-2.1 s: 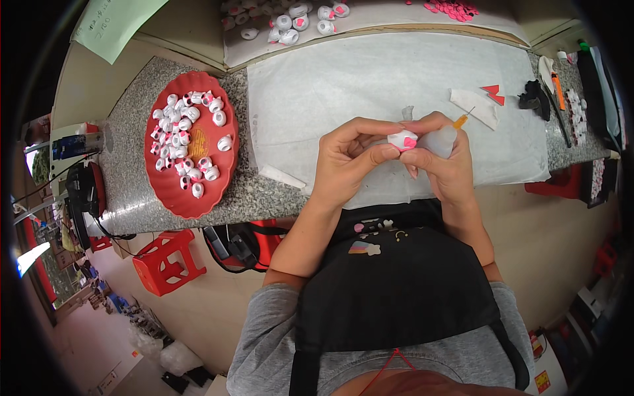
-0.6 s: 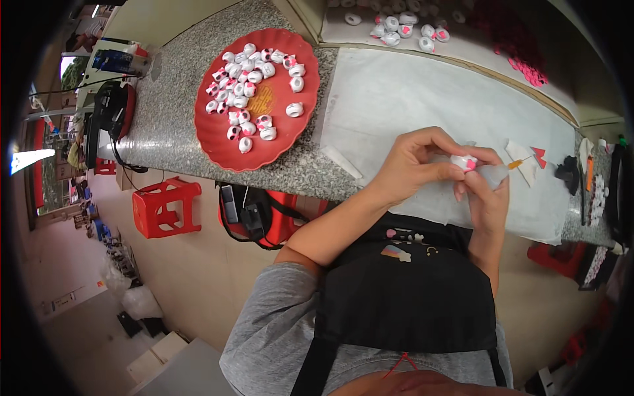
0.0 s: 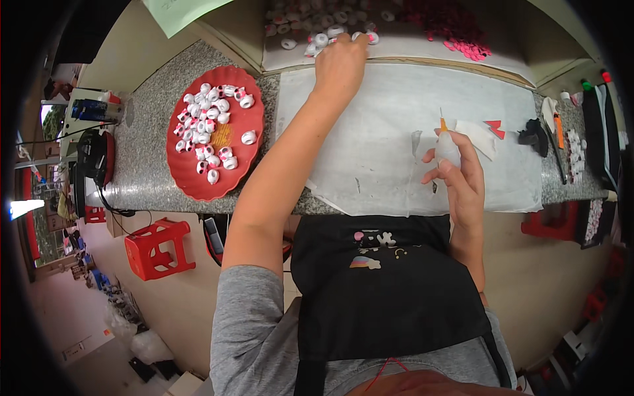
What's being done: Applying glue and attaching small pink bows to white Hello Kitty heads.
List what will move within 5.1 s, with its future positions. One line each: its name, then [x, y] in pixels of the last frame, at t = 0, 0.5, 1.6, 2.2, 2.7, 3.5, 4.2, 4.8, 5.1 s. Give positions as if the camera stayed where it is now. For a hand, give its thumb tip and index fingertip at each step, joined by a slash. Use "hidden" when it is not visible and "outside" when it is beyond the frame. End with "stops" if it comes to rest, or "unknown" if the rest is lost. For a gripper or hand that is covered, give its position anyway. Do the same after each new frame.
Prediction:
glue bottle with orange needle tip: [447, 150] [456, 146] [450, 190] [453, 191] [454, 193] [455, 190] [446, 189] [455, 183] [477, 90]
white Hello Kitty head: [372, 75] [390, 109] [393, 129] [392, 130] [395, 131] [394, 131] [397, 134] [391, 130] [378, 123]
left hand: [365, 56]/[365, 43] [391, 123]/[390, 99] [391, 145]/[387, 113] [391, 145]/[387, 114] [394, 147]/[390, 115] [393, 146]/[389, 114] [398, 149]/[396, 122] [393, 144]/[387, 115] [380, 136]/[373, 108]
right hand: [446, 163]/[444, 132] [454, 155]/[451, 127] [426, 197]/[461, 183] [430, 195]/[466, 184] [423, 197]/[464, 183] [427, 194]/[466, 180] [423, 194]/[459, 180] [437, 184]/[466, 172] [469, 96]/[470, 80]

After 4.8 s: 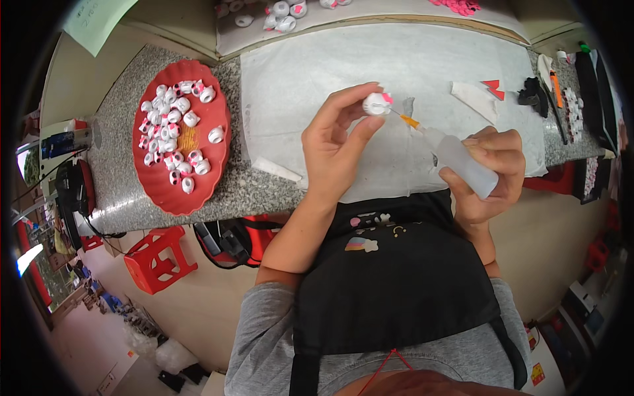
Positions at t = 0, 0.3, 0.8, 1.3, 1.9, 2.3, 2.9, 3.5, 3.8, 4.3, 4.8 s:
glue bottle with orange needle tip: [464, 164] [471, 48] [432, 24] [480, 97] [446, 123] [439, 129] [443, 129] [445, 129] [456, 140] [464, 131] [529, 157]
white Hello Kitty head: [377, 104] [360, 98] [364, 99] [373, 100] [390, 110] [390, 116] [400, 127] [401, 121] [413, 137] [279, 104] [286, 110]
tiny pink sunglasses piece: hidden hidden [416, 7] [431, 80] [394, 122] [394, 128] [402, 137] [401, 130] hidden hidden hidden
left hand: [381, 120]/[369, 86] [364, 113]/[351, 79] [363, 113]/[352, 82] [375, 116]/[361, 82] [384, 125]/[387, 100] [387, 129]/[383, 103] [393, 137]/[395, 114] [392, 137]/[391, 108] [405, 150]/[404, 123] [277, 119]/[268, 98] [290, 138]/[286, 112]
right hand: [441, 165]/[476, 151] [463, 55]/[462, 37] [430, 26]/[425, 12] [442, 89]/[446, 82] [409, 128]/[413, 122] [405, 134]/[410, 105] [403, 142]/[405, 114] [406, 139]/[403, 111] [419, 145]/[421, 119] [435, 134]/[435, 97] [525, 151]/[526, 132]

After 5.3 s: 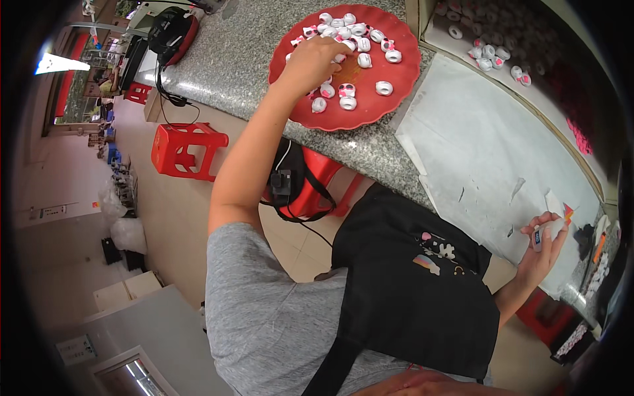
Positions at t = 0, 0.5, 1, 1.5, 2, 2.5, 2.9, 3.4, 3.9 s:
glue bottle with orange needle tip: [546, 234] [534, 213] [524, 218] [525, 217] [517, 213] [538, 223] [544, 251] [547, 277] [558, 267]
white Hello Kitty head: [473, 131] [478, 140] [499, 188] [498, 189] [494, 188] [497, 177] hidden hidden hidden
tiny pink sunglasses piece: hidden [482, 142] [504, 188] hidden hidden hidden hidden hidden hidden
left hand: [338, 65]/[345, 53] [474, 151]/[481, 132] [498, 201]/[504, 181] [496, 197]/[498, 184] [498, 202]/[494, 188] [502, 190]/[502, 182] [533, 94]/[534, 83] [536, 74]/[538, 63] [577, 241]/[578, 233]
right hand: [549, 229]/[553, 213] [515, 204]/[525, 194] [511, 199]/[519, 195] [510, 200]/[515, 194] [504, 199]/[509, 198] [526, 203]/[530, 201] [543, 243]/[558, 233] [548, 270]/[554, 263] [566, 263]/[570, 253]

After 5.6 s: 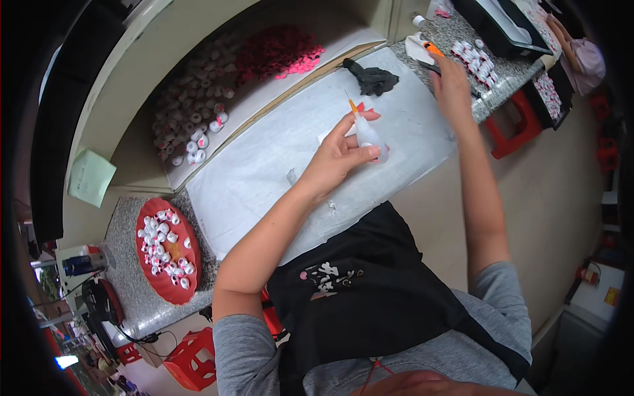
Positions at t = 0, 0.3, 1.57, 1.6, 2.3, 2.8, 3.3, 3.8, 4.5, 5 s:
glue bottle with orange needle tip: [369, 140] [340, 179] [358, 215] [357, 217] [357, 209] [320, 188] [295, 169] [312, 181] [333, 173] [319, 143]
white Hello Kitty head: [215, 126] [215, 126] [215, 126] [215, 126] [215, 126] [215, 126] [215, 126] [215, 126] [235, 153] [254, 179]
long black craft knife: [432, 68] [423, 65] [393, 180] [398, 176] [409, 156] [421, 124] [429, 101] stops
left hand: [377, 150]/[375, 119] [344, 162]/[357, 156] [364, 178]/[374, 189] [365, 178]/[374, 189] [360, 172]/[375, 189] [316, 161]/[330, 164] [279, 159]/[289, 153] [210, 166]/[214, 169] [224, 130]/[220, 125] [256, 189]/[243, 169]
right hand: [426, 78]/[423, 67] [443, 80]/[432, 64] [414, 171]/[389, 159] [415, 170]/[390, 158] [412, 165]/[388, 154] [434, 86]/[417, 69] [307, 183]/[297, 157] [312, 188]/[305, 165] [329, 174]/[328, 154] [317, 153]/[320, 129]

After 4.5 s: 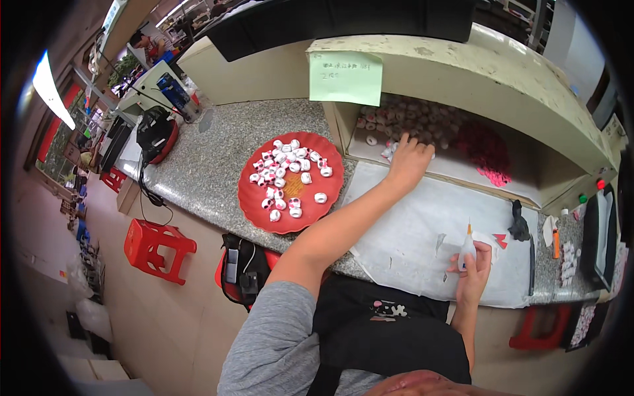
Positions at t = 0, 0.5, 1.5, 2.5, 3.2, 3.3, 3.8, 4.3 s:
glue bottle with orange needle tip: [467, 255] [489, 235] [464, 256] [464, 257] [462, 257] [462, 258] [478, 254] [478, 170]
white Hello Kitty head: [426, 184] [429, 213] [427, 222] [429, 224] [430, 227] [431, 227] [426, 223] [413, 215]
left hand: [425, 160]/[426, 154] [430, 221]/[430, 200] [425, 229]/[426, 208] [427, 231]/[429, 210] [429, 236]/[434, 214] [429, 236]/[434, 215] [425, 232]/[427, 211] [413, 224]/[412, 205]
right hand: [467, 254]/[472, 242] [486, 239]/[494, 227] [442, 261]/[472, 248] [443, 262]/[473, 252] [443, 261]/[471, 252] [443, 261]/[470, 252] [459, 255]/[485, 245] [483, 178]/[485, 165]

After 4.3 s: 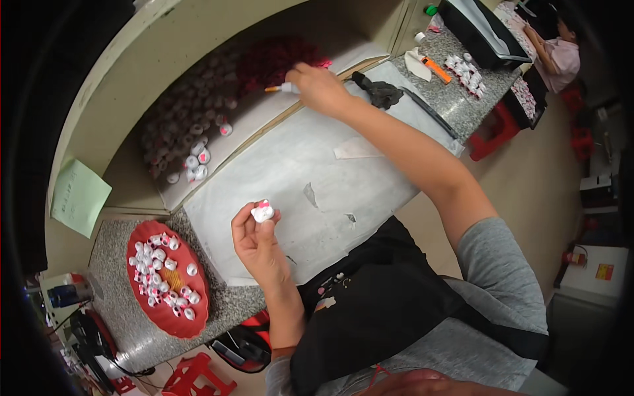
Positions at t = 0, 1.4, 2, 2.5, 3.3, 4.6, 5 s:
glue bottle with orange needle tip: [291, 88] [333, 183] [326, 197] [329, 197] [330, 198] [340, 176] [338, 177]
white Hello Kitty head: [263, 211] [293, 203] [301, 212] [304, 213] [301, 213] hidden hidden
tiny pink sunglasses piece: hidden [299, 209] [305, 219] [309, 220] hidden hidden hidden
left hand: [270, 221]/[252, 205] [296, 214]/[285, 196] [299, 225]/[291, 206] [303, 225]/[295, 206] [300, 225]/[292, 205] [183, 254]/[167, 243] [232, 99]/[229, 87]
right hand: [304, 90]/[295, 77] [310, 205]/[312, 198] [309, 223]/[299, 201] [312, 225]/[303, 202] [312, 220]/[300, 202] [327, 190]/[316, 154] [337, 189]/[334, 170]

